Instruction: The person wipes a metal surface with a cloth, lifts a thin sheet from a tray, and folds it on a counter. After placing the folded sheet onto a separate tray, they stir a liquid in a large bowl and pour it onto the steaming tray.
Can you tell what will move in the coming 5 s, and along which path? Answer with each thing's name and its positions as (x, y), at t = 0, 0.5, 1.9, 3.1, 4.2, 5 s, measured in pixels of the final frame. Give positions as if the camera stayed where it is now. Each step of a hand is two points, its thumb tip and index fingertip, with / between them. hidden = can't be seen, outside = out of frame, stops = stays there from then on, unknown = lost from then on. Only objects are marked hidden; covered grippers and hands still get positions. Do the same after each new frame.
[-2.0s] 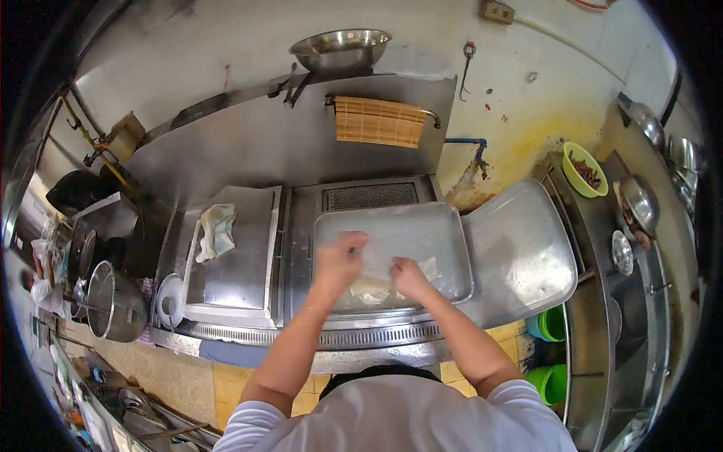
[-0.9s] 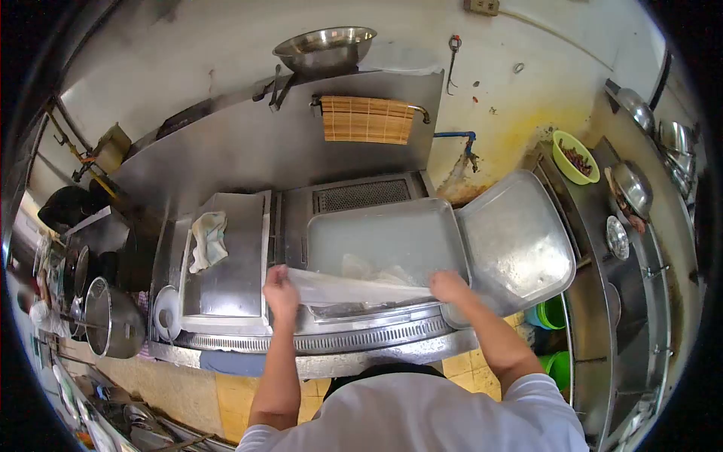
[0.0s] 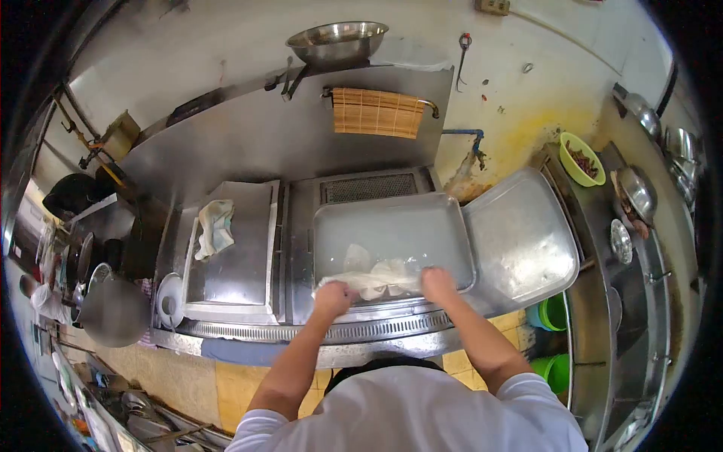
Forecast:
thin white steaming cloth: (378, 281) (366, 274) (377, 252) (393, 273) (383, 278) (421, 244)
left hand: (353, 290)/(346, 292) (319, 238)/(322, 230) (359, 210)/(364, 198) (383, 238)/(384, 233) (368, 250)/(367, 245) (307, 259)/(308, 261)
right hand: (427, 281)/(427, 276) (413, 271)/(412, 270) (406, 240)/(403, 238) (398, 237)/(393, 233) (386, 255)/(381, 251) (526, 151)/(521, 168)

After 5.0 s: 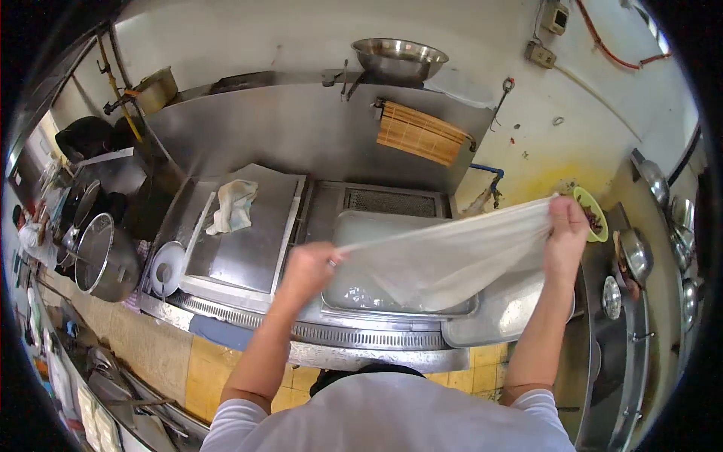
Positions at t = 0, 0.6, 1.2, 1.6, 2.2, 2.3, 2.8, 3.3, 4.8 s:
thin white steaming cloth: (450, 262) (408, 261) (404, 258) (400, 259) (399, 267) (399, 267) (399, 267) (399, 267) hidden
left hand: (338, 256)/(339, 259) (336, 207)/(340, 210) (352, 285)/(356, 283) (346, 297)/(351, 293) (351, 346)/(347, 335) (345, 358)/(339, 347) (282, 415)/(268, 406) outside unknown
right hand: (557, 198)/(550, 211) (496, 238)/(490, 240) (450, 302)/(450, 298) (445, 307)/(447, 304) (404, 323)/(402, 318) (389, 327)/(388, 327) (300, 392)/(299, 385) outside outside

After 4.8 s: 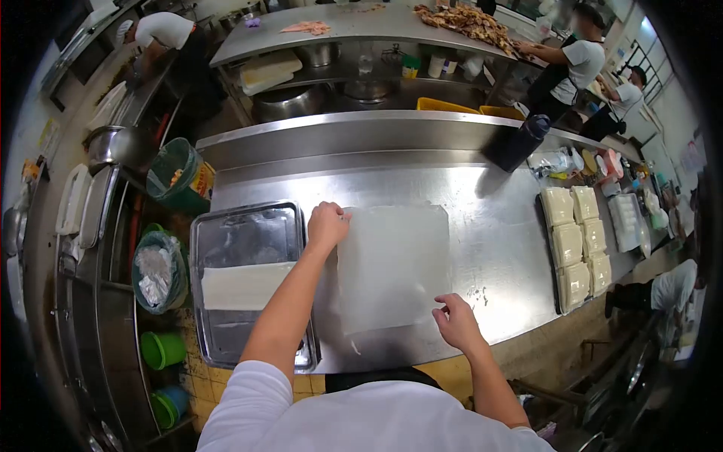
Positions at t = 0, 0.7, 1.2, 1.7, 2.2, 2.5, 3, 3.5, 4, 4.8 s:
thin rice noodle sheet: (393, 267) (393, 266) (393, 263) (393, 263) (395, 266) (397, 274) (393, 283) stops
left hand: (349, 215)/(340, 214) (352, 216)/(344, 210) (355, 219)/(346, 214) (352, 212)/(344, 211) (352, 214)/(344, 212) (346, 243)/(343, 239) (343, 291)/(344, 286) (328, 269)/(325, 262) (356, 253)/(349, 247) (355, 254)/(347, 254)
right hand: (436, 312)/(438, 301) (426, 285)/(429, 272) (410, 226)/(410, 214) (414, 214)/(410, 217) (446, 211)/(445, 213) (457, 235)/(456, 234) (416, 273)/(425, 248) (367, 275)/(381, 248) (411, 284)/(429, 261) (423, 255)/(416, 254)

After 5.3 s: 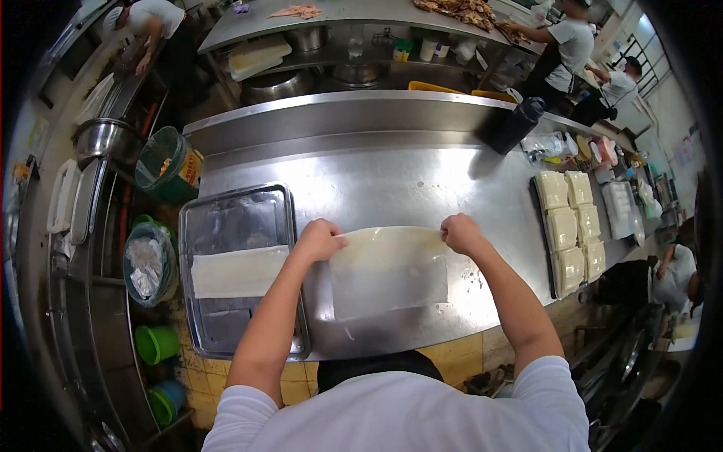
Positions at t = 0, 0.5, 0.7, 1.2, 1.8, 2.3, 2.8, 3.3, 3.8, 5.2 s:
thin rice noodle sheet: (390, 267) (395, 285) (394, 301) (391, 302) (395, 302) (400, 301) (492, 324) (405, 314) (260, 308) (237, 273)
left hand: (345, 243)/(339, 242) (339, 290)/(335, 284) (340, 332)/(340, 323) (330, 307)/(325, 299) (351, 303)/(343, 301) (360, 298)/(352, 300) (524, 317)/(511, 318) (400, 335)/(385, 334) (198, 301)/(199, 304) (179, 279)/(176, 273)
right hand: (447, 234)/(445, 234) (466, 276)/(462, 274) (459, 316)/(454, 307) (362, 291)/(361, 279) (364, 299)/(365, 291) (441, 335)/(443, 325) (470, 326)/(469, 321) (451, 325)/(441, 314) (302, 303)/(296, 298) (277, 267)/(281, 250)

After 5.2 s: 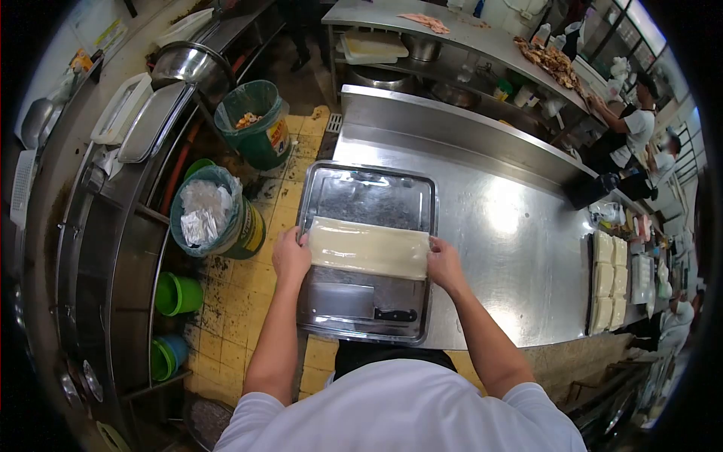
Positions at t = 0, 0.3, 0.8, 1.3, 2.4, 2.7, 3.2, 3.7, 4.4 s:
left hand: (303, 237)/(298, 231) (295, 246)/(294, 237) (306, 240)/(300, 228) (473, 356)/(476, 345) outside outside stops
right hand: (431, 252)/(433, 237) (432, 279)/(437, 268) (436, 282)/(441, 272) (482, 361)/(489, 347) outside outside unknown

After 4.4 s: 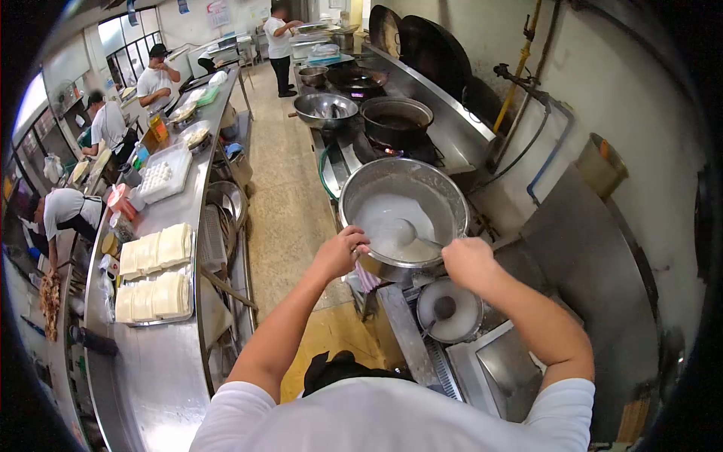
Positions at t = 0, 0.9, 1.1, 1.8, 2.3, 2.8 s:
long-handled metal ladle: (429, 242) (420, 257) (416, 239) (427, 247) (425, 243) (420, 243)
right hand: (455, 262)/(456, 264) (431, 267)/(438, 266) (430, 273)/(435, 267) stops

